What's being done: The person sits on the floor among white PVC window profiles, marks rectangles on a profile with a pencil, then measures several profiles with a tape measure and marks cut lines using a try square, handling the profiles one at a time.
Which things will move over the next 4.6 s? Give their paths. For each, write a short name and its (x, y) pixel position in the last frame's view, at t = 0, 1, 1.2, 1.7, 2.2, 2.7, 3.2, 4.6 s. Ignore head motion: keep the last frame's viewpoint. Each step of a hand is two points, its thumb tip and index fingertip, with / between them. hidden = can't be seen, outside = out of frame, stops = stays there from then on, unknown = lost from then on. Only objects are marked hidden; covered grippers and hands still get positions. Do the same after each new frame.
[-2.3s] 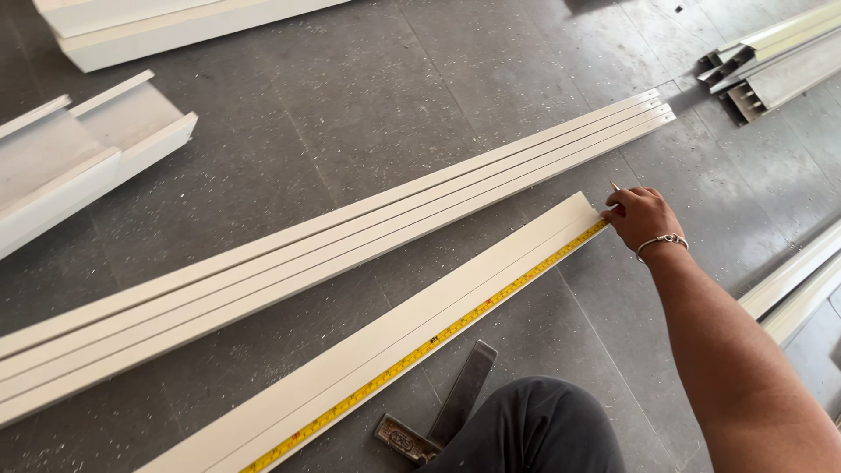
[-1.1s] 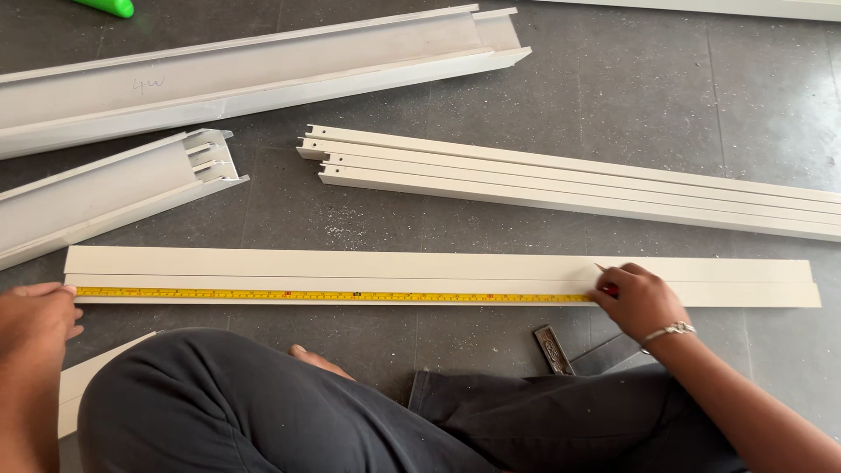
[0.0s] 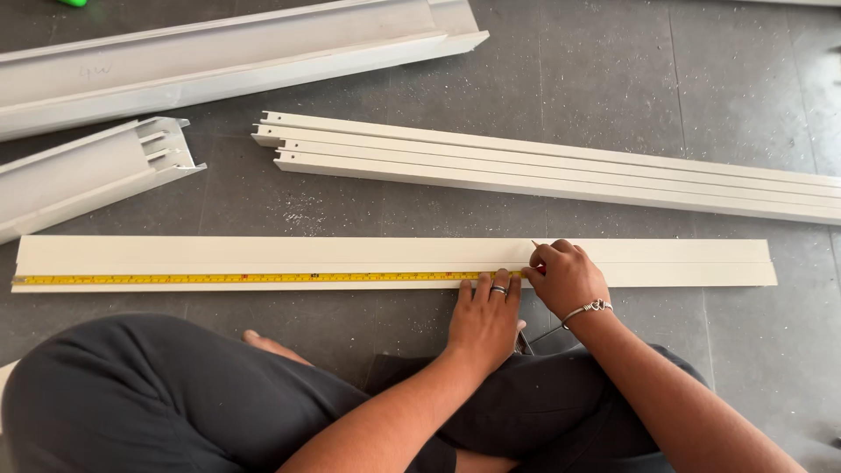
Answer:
red and black tape measure with yellow blade: (541, 272) (551, 278) (552, 278) (552, 278) (552, 276) (552, 277) (541, 278) (351, 363)
short pencil: (537, 246) (454, 264) (455, 265) (453, 266) (452, 266) (453, 267) (526, 226) hidden
left hand: (519, 324)/(511, 272) (519, 327)/(506, 287) (518, 328)/(507, 286) (517, 326)/(506, 289) (517, 325)/(507, 288) (517, 328)/(507, 294) (519, 332)/(513, 282) (384, 330)/(378, 348)
right hand: (525, 269)/(537, 267) (449, 268)/(443, 258) (448, 270)/(442, 260) (446, 270)/(440, 261) (445, 269)/(440, 261) (447, 268)/(441, 261) (512, 227)/(504, 220) (553, 227)/(514, 229)

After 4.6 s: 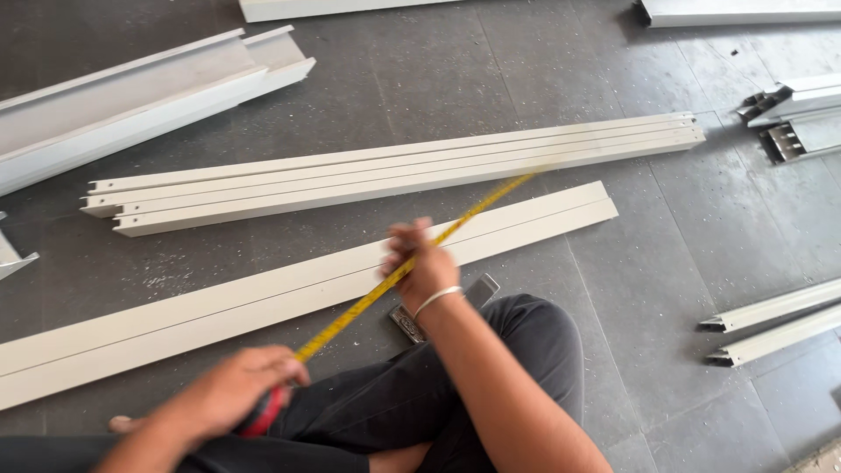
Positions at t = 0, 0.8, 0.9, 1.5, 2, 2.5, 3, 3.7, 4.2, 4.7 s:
red and black tape measure with yellow blade: (263, 410) (198, 340) (202, 340) (225, 320) (230, 320) (262, 358) (291, 369) (318, 358) stops
long flat white PVC profile: (250, 315) (250, 315) (250, 315) (250, 315) (250, 315) (250, 315) (250, 315) (269, 308) (287, 297) (285, 301)
long flat white PVC profile: (243, 289) (243, 289) (243, 289) (243, 289) (243, 289) (243, 289) (243, 289) (263, 283) (281, 273) (281, 275)
left hand: (293, 366)/(294, 385) (236, 307)/(231, 317) (238, 308)/(233, 318) (256, 306)/(245, 303) (258, 309)/(246, 308) (303, 327)/(298, 329) (341, 342)/(332, 338) (320, 334)/(294, 261) (295, 335)/(272, 271) (290, 338)/(267, 276)
right hand: (424, 219)/(393, 230) (510, 227)/(521, 226) (512, 230)/(525, 230) (493, 227)/(539, 227) (493, 229)/(540, 228) (525, 212)/(518, 218) (351, 299)/(349, 303) (542, 190)/(535, 182) (611, 199)/(610, 191) (610, 205)/(607, 195)

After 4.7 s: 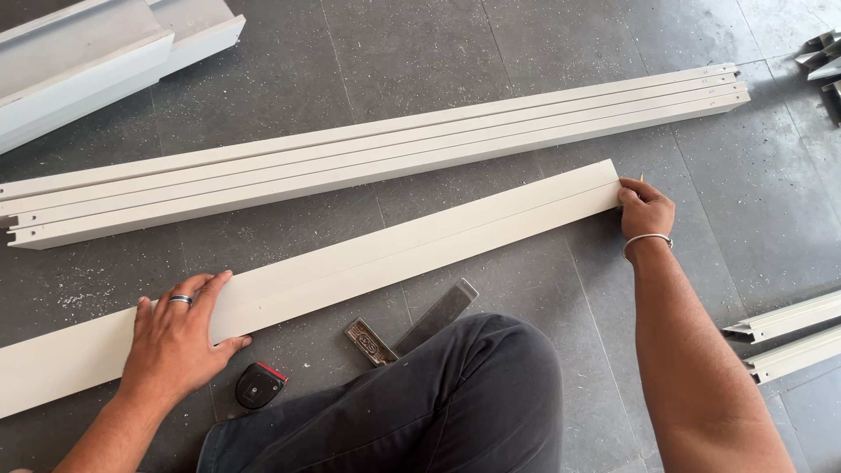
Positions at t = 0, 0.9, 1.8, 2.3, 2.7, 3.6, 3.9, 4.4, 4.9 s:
short pencil: (641, 181) (475, 220) (477, 251) (401, 289) hidden hidden hidden (321, 246) (320, 235)
metal try square: (415, 332) (415, 332) (415, 332) (437, 306) (352, 341) (262, 294) (263, 290) (258, 298) (244, 304)
long flat white PVC profile: (208, 328) (205, 335) (166, 344) (182, 341) (185, 339) (185, 335) (192, 336) stops
long flat white PVC profile: (201, 298) (199, 302) (169, 310) (182, 309) (184, 307) stops
left hand: (251, 344)/(223, 276) (271, 330)/(248, 261) (279, 318)/(263, 249) (284, 324)/(258, 256) (287, 323)/(261, 255) (278, 331)/(279, 266) (267, 330)/(277, 263) (281, 359)/(267, 267) (262, 360)/(251, 278)
right hand: (622, 185)/(619, 172) (482, 246)/(476, 230) (483, 299)/(452, 262) (391, 329)/(406, 316) (360, 348)/(392, 325) (301, 349)/(293, 300) (306, 340)/(301, 299) (325, 320)/(312, 259) (335, 306)/(312, 244)

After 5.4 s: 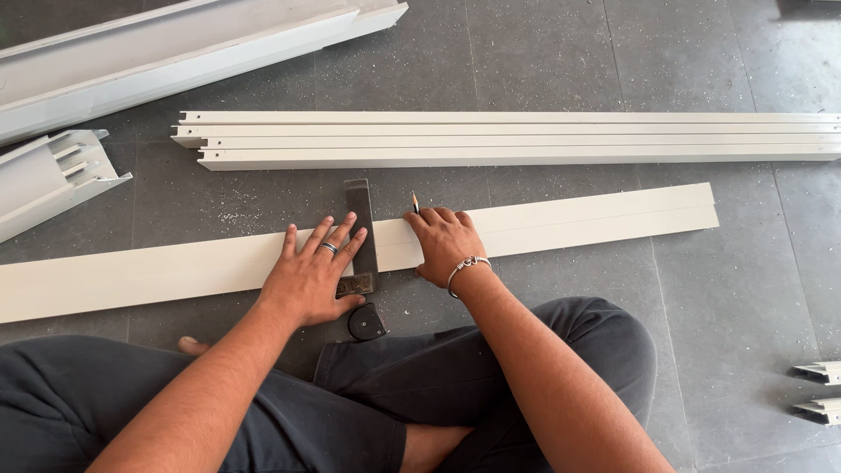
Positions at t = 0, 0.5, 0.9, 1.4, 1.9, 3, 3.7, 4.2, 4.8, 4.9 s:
short pencil: (415, 205) (454, 185) (756, 218) (734, 213) (734, 212) hidden hidden (736, 213) hidden hidden
metal try square: (361, 246) (357, 249) (346, 257) (339, 257) stops
left hand: (366, 304)/(364, 233) (359, 305)/(358, 234) (351, 308)/(352, 236) (342, 312)/(345, 241) stops
right hand: (419, 273)/(409, 214) (446, 229)/(445, 193) (715, 210)/(724, 200) (710, 208)/(712, 199) (710, 209)/(711, 200) (712, 205)/(708, 199) (710, 202)/(708, 205) (710, 207)/(710, 201) (710, 200)/(712, 203) (708, 199)/(714, 206)

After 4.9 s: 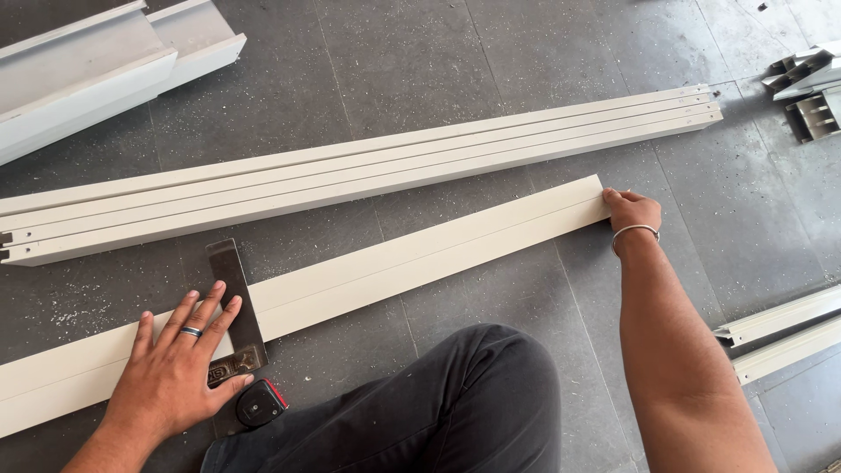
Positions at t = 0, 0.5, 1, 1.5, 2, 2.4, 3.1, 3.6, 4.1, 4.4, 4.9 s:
short pencil: hidden hidden (617, 184) (613, 178) (615, 178) (623, 172) (301, 253) (304, 252) (300, 253) (309, 280) (302, 307)
metal try square: (239, 317) (239, 317) (239, 314) (238, 315) (248, 314) (255, 310) (261, 306) (263, 306) (264, 304) (266, 303) (271, 301)
left hand: (252, 381)/(239, 302) (252, 382)/(239, 302) (252, 381)/(240, 301) (250, 381)/(238, 302) (259, 379)/(245, 296) (262, 378)/(251, 294) (274, 377)/(261, 287) (282, 375)/(265, 286) stops
right hand: (603, 185)/(610, 189) (602, 185)/(602, 185) (613, 192)/(595, 185) (629, 194)/(594, 183) (612, 198)/(587, 180) (600, 181)/(596, 172) (320, 327)/(296, 261) (324, 324)/(300, 262) (312, 321)/(292, 259) (310, 278)/(297, 265) (298, 308)/(301, 305)

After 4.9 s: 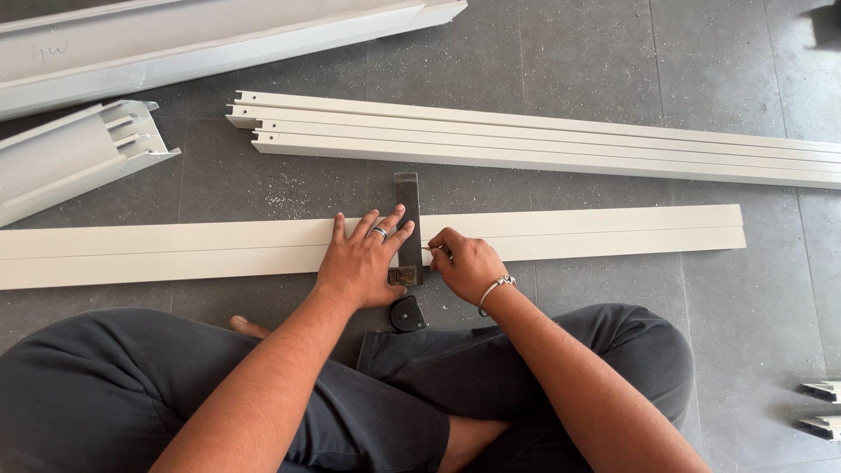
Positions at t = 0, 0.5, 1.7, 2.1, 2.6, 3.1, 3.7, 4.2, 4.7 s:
red and black tape measure with yellow blade: (407, 314) (407, 314) (407, 314) (407, 314) (407, 314) (407, 314) (397, 292) (389, 273) (320, 270)
short pencil: (436, 250) (435, 258) (432, 217) (432, 229) (434, 235) (434, 195) (476, 228) (510, 256) hidden
metal try square: (409, 238) (408, 238) (409, 238) (409, 239) (408, 238) (409, 238) (529, 292) (511, 306) (511, 306)
left hand: (400, 301)/(410, 226) (400, 302)/(409, 226) (400, 301)/(410, 228) (401, 302)/(411, 228) (400, 302)/(411, 226) (402, 297)/(417, 226) (403, 325)/(415, 296) (398, 253)/(395, 267) (343, 267)/(338, 263)
right hand: (435, 249)/(433, 248) (433, 254)/(433, 255) (426, 213)/(424, 210) (426, 222)/(428, 220) (425, 221)/(428, 221) (410, 190)/(421, 174) (549, 278)/(557, 277) (481, 253)/(481, 247) (466, 254)/(468, 256)

